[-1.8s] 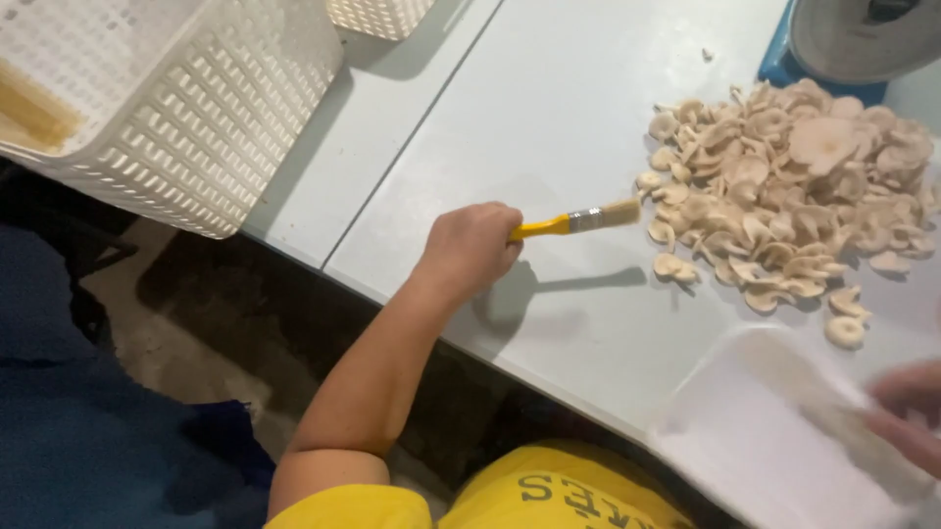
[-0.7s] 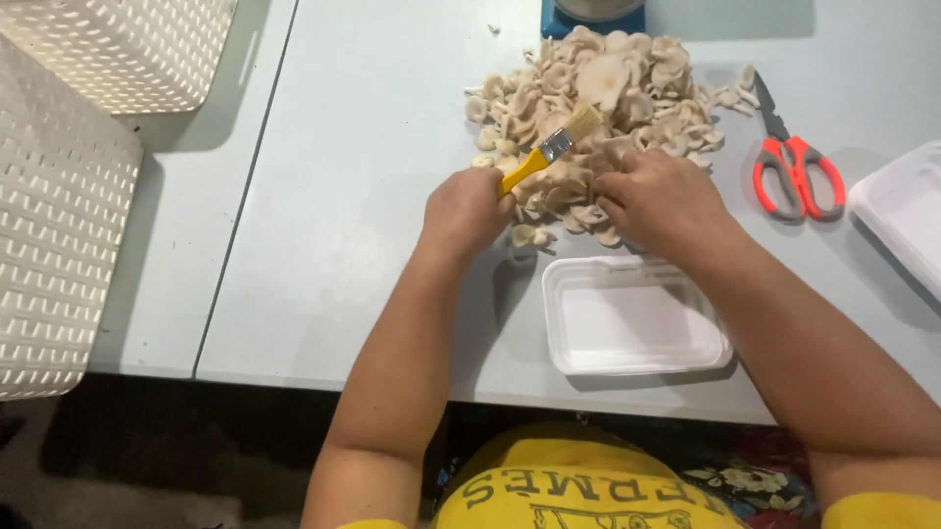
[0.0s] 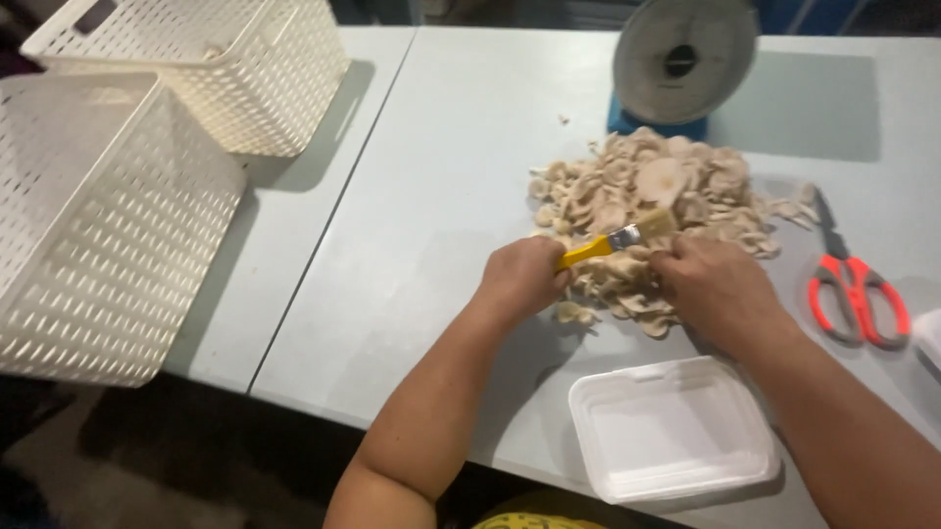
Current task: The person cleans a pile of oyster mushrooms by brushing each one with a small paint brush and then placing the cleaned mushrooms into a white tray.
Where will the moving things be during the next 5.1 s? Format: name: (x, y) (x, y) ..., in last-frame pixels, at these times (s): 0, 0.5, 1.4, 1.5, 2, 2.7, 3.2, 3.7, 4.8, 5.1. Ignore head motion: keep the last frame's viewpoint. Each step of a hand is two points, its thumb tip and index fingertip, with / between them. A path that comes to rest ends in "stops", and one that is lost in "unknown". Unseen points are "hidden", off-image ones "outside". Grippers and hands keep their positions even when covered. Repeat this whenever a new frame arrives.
yellow-handled paint brush: (604, 244) (600, 245) (430, 210) (417, 229) (322, 291) (371, 298) (478, 371) (242, 311) (470, 187) (451, 188)
left hand: (568, 270)/(556, 275) (559, 270)/(547, 275) (400, 252)/(386, 258) (390, 266)/(373, 281) (304, 327)/(299, 330) (349, 333)/(344, 346) (470, 398)/(438, 416) (249, 330)/(218, 372) (444, 211)/(441, 218) (426, 209)/(425, 211)
right hand: (669, 284)/(670, 277) (649, 278)/(658, 274) (648, 292)/(649, 282) (656, 283)/(663, 268) (698, 283)/(704, 273) (641, 293)/(644, 279) (627, 305)/(627, 287) (640, 295)/(638, 281) (695, 290)/(696, 276) (727, 298)/(727, 284)

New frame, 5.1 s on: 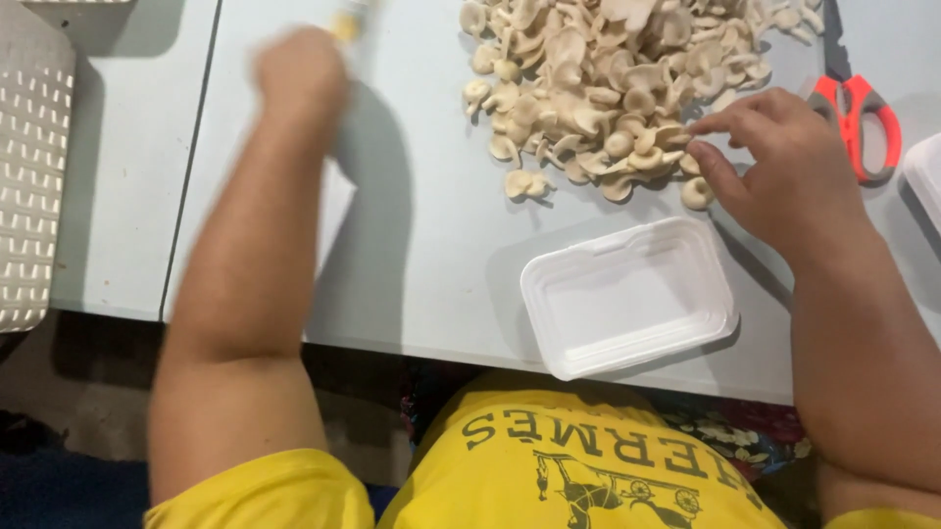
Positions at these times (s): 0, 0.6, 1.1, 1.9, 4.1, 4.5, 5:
yellow-handled paint brush: (346, 26) (398, 37) (437, 84) (557, 97) (592, 117) (556, 92) (482, 57)
pile of oyster mushrooms: (615, 71) (615, 71) (615, 71) (684, 87) (715, 84) (705, 78) (684, 70)
left hand: (317, 62)/(319, 65) (381, 97)/(375, 102) (419, 135)/(417, 138) (525, 158)/(525, 151) (557, 182)/(548, 182) (516, 140)/(509, 145) (458, 110)/(453, 119)
right hand: (694, 146)/(696, 128) (579, 39)/(620, 49) (503, 38)/(521, 56) (655, 39)/(650, 19) (585, 7)/(609, 5) (623, 29)/(626, 22) (543, 18)/(553, 20)

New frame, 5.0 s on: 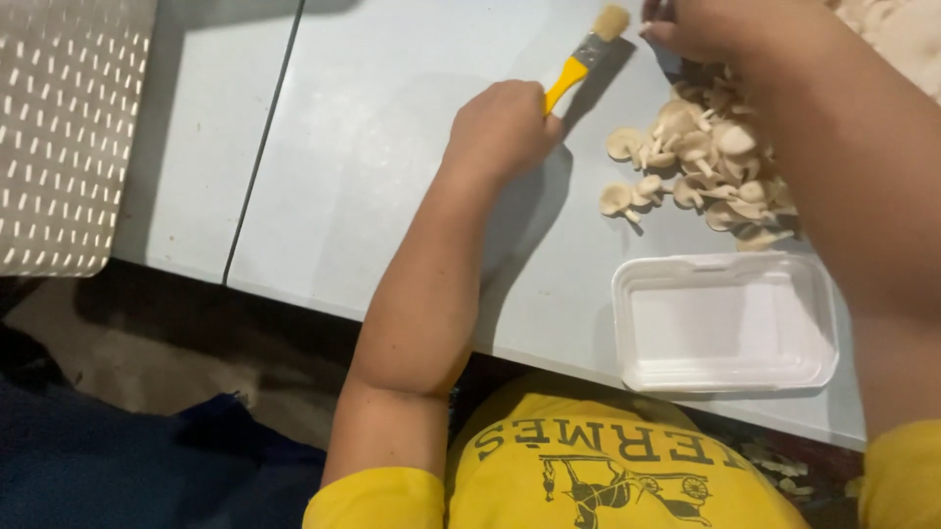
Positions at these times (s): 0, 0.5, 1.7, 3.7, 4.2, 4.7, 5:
yellow-handled paint brush: (575, 69) (569, 51) (527, 330) (614, 44) hidden hidden hidden
white foam tray: (725, 322) (725, 322) (725, 322) hidden outside outside outside
pile of oyster mushrooms: (779, 106) (775, 103) (788, 133) stops
left hand: (541, 121)/(531, 129) (536, 105)/(524, 99) (512, 352)/(463, 360) (600, 66)/(554, 80) (654, 43)/(613, 41) (614, 3)/(585, 0) outside
right hand: (647, 36)/(654, 39) (696, 56)/(732, 31) (685, 235)/(688, 208) unknown

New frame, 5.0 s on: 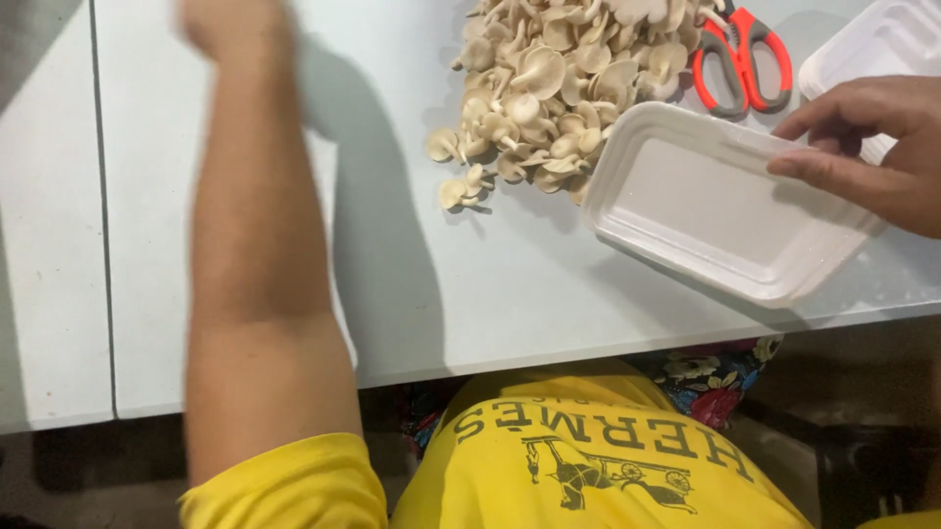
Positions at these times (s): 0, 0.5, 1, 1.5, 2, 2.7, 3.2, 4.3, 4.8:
yellow-handled paint brush: hidden (416, 57) (241, 97) (83, 212) (366, 109) (350, 208) (178, 289) (408, 105) (486, 47)
white foam tray: (737, 203) (624, 279) (577, 284) (577, 240) (574, 231) stops
small cream oyster mushroom: hidden hidden hidden hidden hidden hidden hidden (617, 20) outside
left hand: (296, 9)/(301, 18) (401, 72)/(375, 98) (243, 127)/(233, 164) (94, 229)/(100, 276) (354, 133)/(344, 168) (338, 243)/(323, 282) (196, 322)/(201, 371) (410, 151)/(372, 195) (473, 95)/(443, 113)
right hand: (777, 169)/(781, 134) (650, 239)/(639, 223) (592, 243)/(580, 227) (582, 199)/(576, 181) (613, 204)/(602, 171) (610, 190)/(604, 158) (598, 188)/(597, 156) (637, 2)/(639, 1) outside

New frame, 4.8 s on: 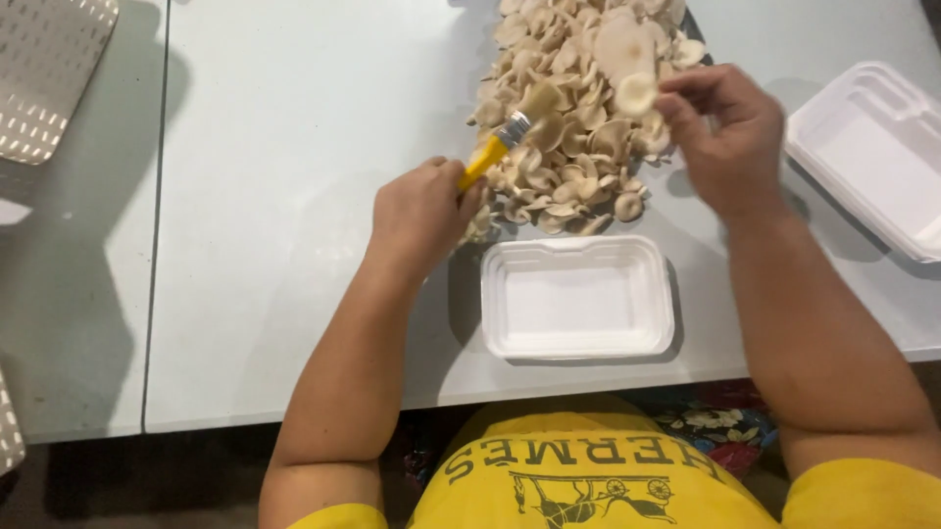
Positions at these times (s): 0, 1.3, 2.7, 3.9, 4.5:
yellow-handled paint brush: (496, 145) (491, 156) (491, 148) (436, 156) (439, 150)
small cream oyster mushroom: (637, 94) (617, 125) (624, 112) (537, 203) (501, 254)
left hand: (484, 184)/(457, 198) (448, 184)/(441, 185) (448, 177)/(441, 185) (426, 188)/(406, 203) (420, 186)/(409, 202)
right hand: (655, 101)/(660, 96) (646, 113)/(643, 123) (640, 117)/(650, 118) (551, 231)/(550, 221) (524, 263)/(523, 264)

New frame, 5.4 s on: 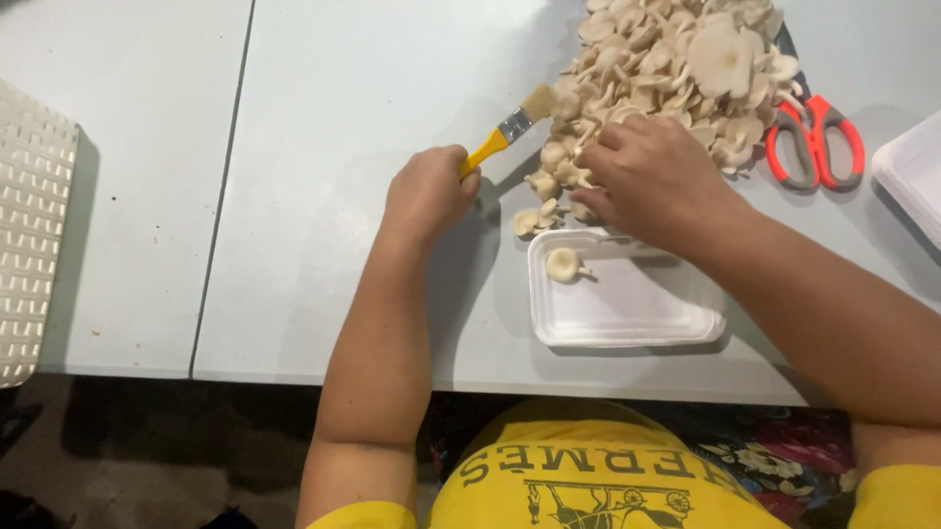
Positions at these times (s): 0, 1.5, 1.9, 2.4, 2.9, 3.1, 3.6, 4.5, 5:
yellow-handled paint brush: (497, 140) (571, 170) (575, 177) (580, 178) (572, 160) (553, 141) (579, 158) (592, 170) (563, 156)
small beige oyster mushroom: hidden (690, 118) (690, 130) (679, 141) (666, 129) (693, 106) (709, 93) (685, 124) (679, 98)
left hand: (471, 178)/(465, 179) (535, 195)/(533, 184) (538, 199)/(537, 189) (543, 201)/(542, 188) (530, 184)/(526, 181) (517, 175)/(513, 178) (537, 187)/(533, 189) (550, 200)/(545, 194) (531, 193)/(530, 181)
right hand: (576, 194)/(591, 172) (685, 127)/(683, 94) (693, 125)/(678, 111) (668, 145)/(660, 121) (681, 145)/(663, 111) (702, 117)/(696, 94) (713, 108)/(709, 79) (685, 121)/(675, 105) (693, 118)/(684, 90)

